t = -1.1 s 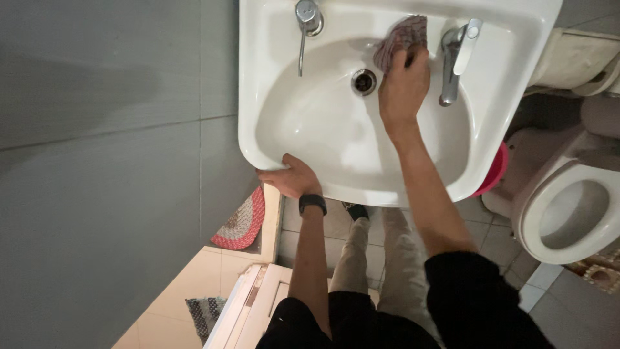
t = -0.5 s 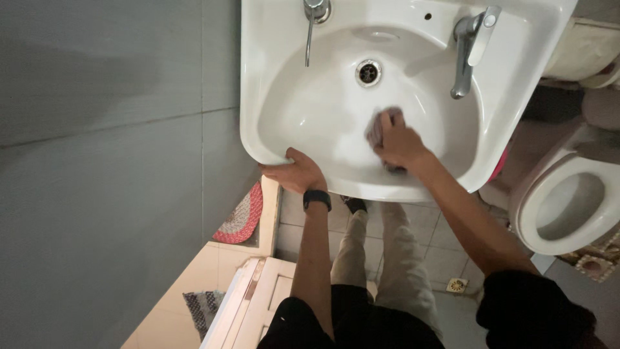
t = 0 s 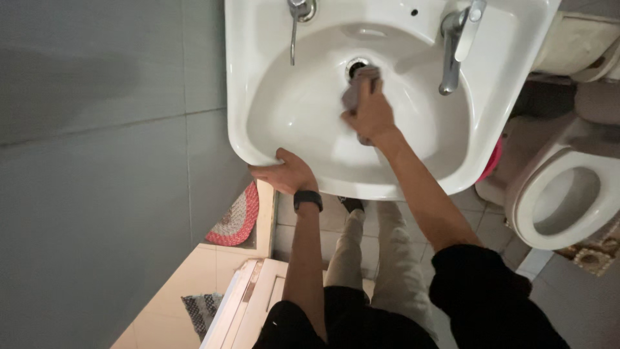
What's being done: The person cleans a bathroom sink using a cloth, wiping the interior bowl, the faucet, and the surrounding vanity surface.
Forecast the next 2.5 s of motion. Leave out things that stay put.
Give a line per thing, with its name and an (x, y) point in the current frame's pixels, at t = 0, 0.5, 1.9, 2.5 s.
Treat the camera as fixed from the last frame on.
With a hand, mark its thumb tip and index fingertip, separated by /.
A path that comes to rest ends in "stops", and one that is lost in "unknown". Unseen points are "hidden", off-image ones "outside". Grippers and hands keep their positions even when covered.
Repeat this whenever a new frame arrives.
pinkish-gray striped cloth: (360, 97) (411, 84) (419, 168) (444, 163)
right hand: (346, 114)/(367, 75) (408, 108)/(405, 83) (410, 183)/(413, 171) (443, 188)/(449, 177)

